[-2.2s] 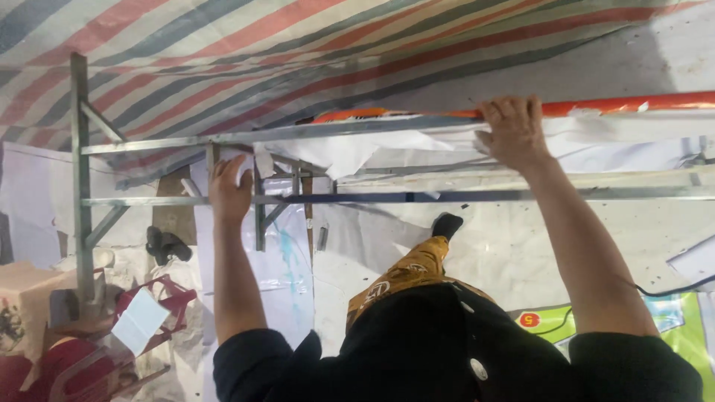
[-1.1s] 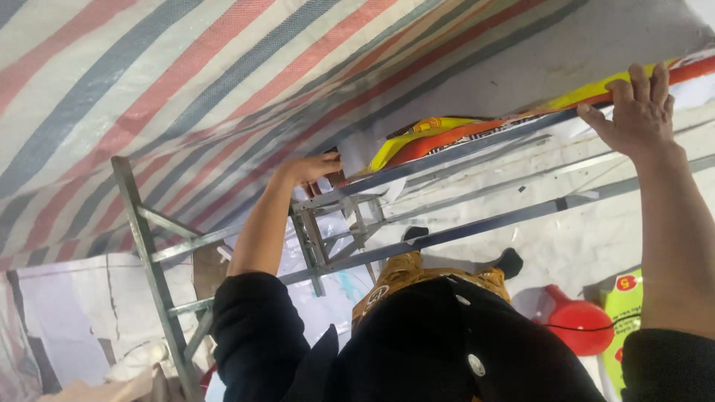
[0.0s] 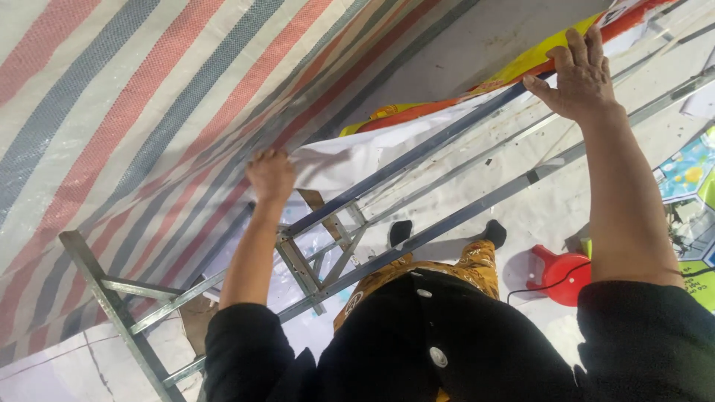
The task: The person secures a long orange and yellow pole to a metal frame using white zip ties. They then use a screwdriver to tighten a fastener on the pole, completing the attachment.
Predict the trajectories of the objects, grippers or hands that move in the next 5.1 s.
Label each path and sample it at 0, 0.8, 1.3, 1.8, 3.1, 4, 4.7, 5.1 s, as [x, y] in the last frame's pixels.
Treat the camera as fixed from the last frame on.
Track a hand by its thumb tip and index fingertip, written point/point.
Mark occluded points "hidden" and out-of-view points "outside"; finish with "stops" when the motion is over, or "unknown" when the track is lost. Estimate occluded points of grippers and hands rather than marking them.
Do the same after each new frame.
orange and yellow printed banner: [503, 84] [492, 91] [495, 96] [485, 102] [473, 103] [479, 100] [465, 103] [457, 109]
left hand: [284, 163]/[282, 161] [261, 229]/[262, 226] [252, 250]/[263, 233] [257, 245]/[263, 234] [243, 222]/[247, 220] [231, 207]/[233, 202] [232, 214]/[236, 206] [248, 222]/[243, 221]
right hand: [524, 77]/[549, 46] [526, 82]/[546, 37] [518, 91]/[543, 42] [439, 147]/[436, 110] [437, 106]/[447, 108] [484, 79]/[472, 56] [478, 97]/[473, 84] [485, 94]/[469, 86]

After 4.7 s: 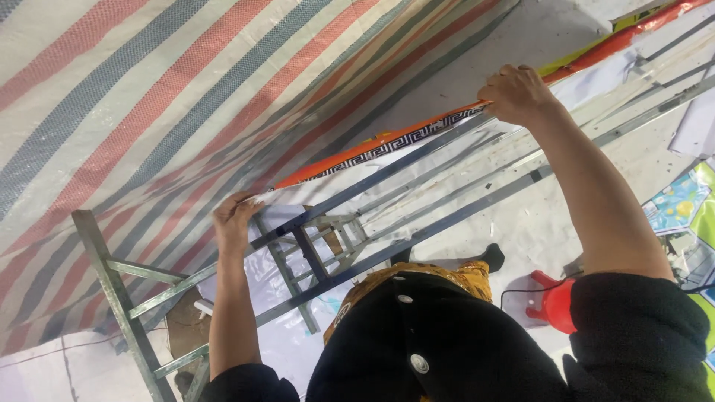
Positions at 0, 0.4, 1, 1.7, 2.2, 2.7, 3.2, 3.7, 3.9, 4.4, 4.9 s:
orange and yellow printed banner: [475, 109] [467, 114] [457, 120] [457, 124] [459, 123] [458, 123] [470, 117] [467, 117] [464, 122] [460, 127] [468, 124]
left hand: [250, 201]/[255, 195] [263, 212]/[259, 210] [256, 221]/[261, 212] [272, 216]/[258, 197] [281, 214]/[268, 198] [278, 207]/[271, 209] [271, 207]/[265, 208] [265, 217]/[264, 217] [268, 224]/[268, 228] [271, 229]/[274, 234] [274, 233]/[276, 233]
right hand: [485, 109]/[481, 98] [492, 105]/[478, 98] [473, 105]/[473, 112] [488, 112]/[482, 125] [470, 115]/[476, 123] [472, 115]/[475, 122] [431, 131]/[434, 133] [408, 147]/[412, 146] [408, 152]/[412, 152] [411, 157]/[405, 159] [410, 166]/[400, 162]

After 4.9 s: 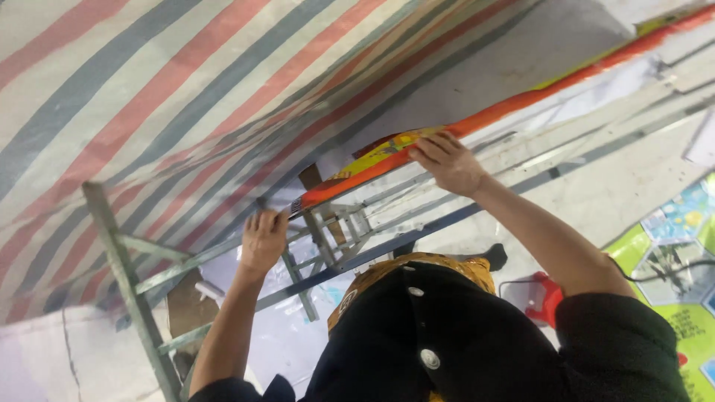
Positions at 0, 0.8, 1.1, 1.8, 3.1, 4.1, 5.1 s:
orange and yellow printed banner: [486, 117] [493, 112] [490, 112] [501, 109] [537, 93] [541, 88] [503, 110]
left hand: [283, 217]/[285, 217] [279, 221]/[282, 222] [277, 232]/[282, 220] [374, 177]/[370, 161] [370, 183]/[351, 171] [368, 183]/[346, 182] [372, 184]/[351, 181]
right hand: [423, 158]/[413, 153] [405, 170]/[397, 156] [397, 166]/[390, 148] [396, 166]/[393, 150] [601, 60]/[581, 70] [667, 14]/[640, 36] [512, 76]/[520, 81]

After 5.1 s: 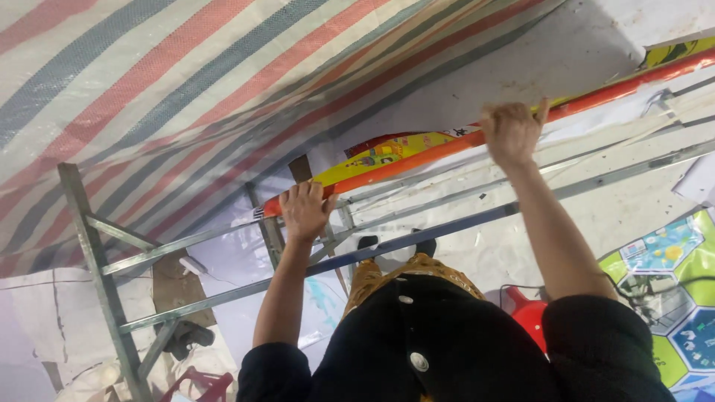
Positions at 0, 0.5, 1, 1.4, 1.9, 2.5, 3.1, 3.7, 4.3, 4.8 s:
orange and yellow printed banner: [475, 138] [437, 153] [414, 162] stops
left hand: [338, 196]/[320, 190] [338, 197]/[317, 179] [247, 229]/[250, 209] [242, 216]/[249, 209] [240, 205]/[246, 198] [238, 206]/[244, 202] [276, 216]/[274, 202] [275, 206]/[280, 202] [266, 229]/[272, 216] [246, 228]/[252, 220]
right hand: [490, 105]/[499, 109] [350, 179]/[370, 167] [324, 196]/[350, 181] [330, 204]/[353, 179] [330, 198]/[353, 180] [326, 198]/[351, 182] stops

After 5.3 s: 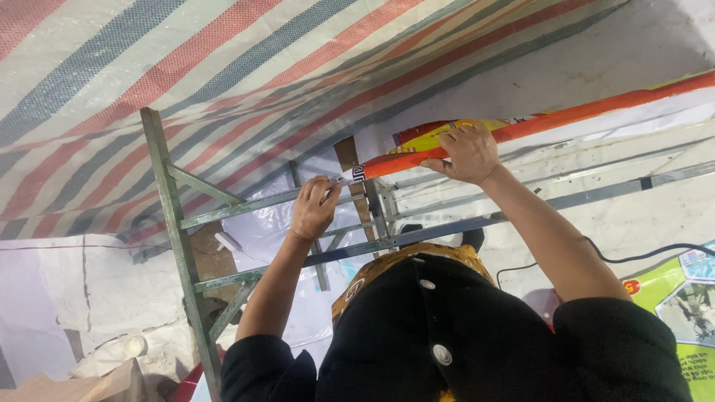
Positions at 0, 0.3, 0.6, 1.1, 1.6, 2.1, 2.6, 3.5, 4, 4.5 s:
orange and yellow printed banner: [543, 123] [540, 124] [539, 125] [544, 121] [542, 121] [525, 126] [519, 128] [526, 126] [538, 124] [554, 120]
left hand: [337, 187]/[339, 186] [334, 192]/[335, 190] [367, 181]/[371, 167] [362, 162]/[363, 165] [361, 173]/[370, 166] [340, 194]/[347, 182] [325, 191]/[324, 179] [354, 203]/[363, 173] [354, 202]/[359, 173] [407, 199]/[407, 153]
right hand: [423, 162]/[449, 149] [422, 163]/[447, 148] [422, 163]/[446, 147] [422, 157]/[435, 145] [424, 162]/[437, 144] [399, 164]/[408, 151] [372, 175]/[379, 161] [376, 175]/[380, 155] [427, 160]/[447, 144] [426, 163]/[447, 147]

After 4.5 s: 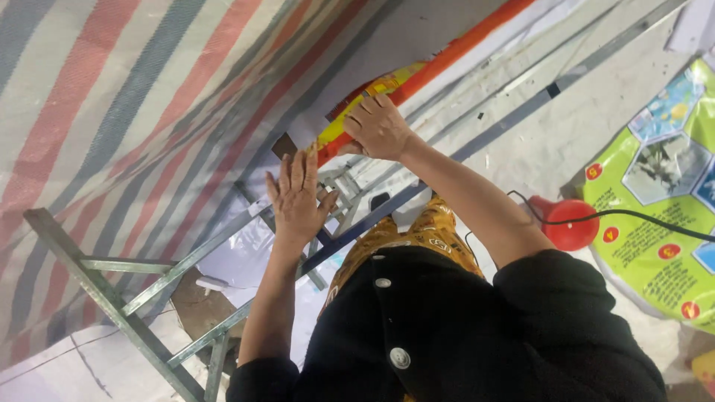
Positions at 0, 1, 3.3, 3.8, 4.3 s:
orange and yellow printed banner: [441, 61] [457, 29] outside outside outside
right hand: [337, 154]/[353, 128] [513, 201]/[527, 174] outside outside outside

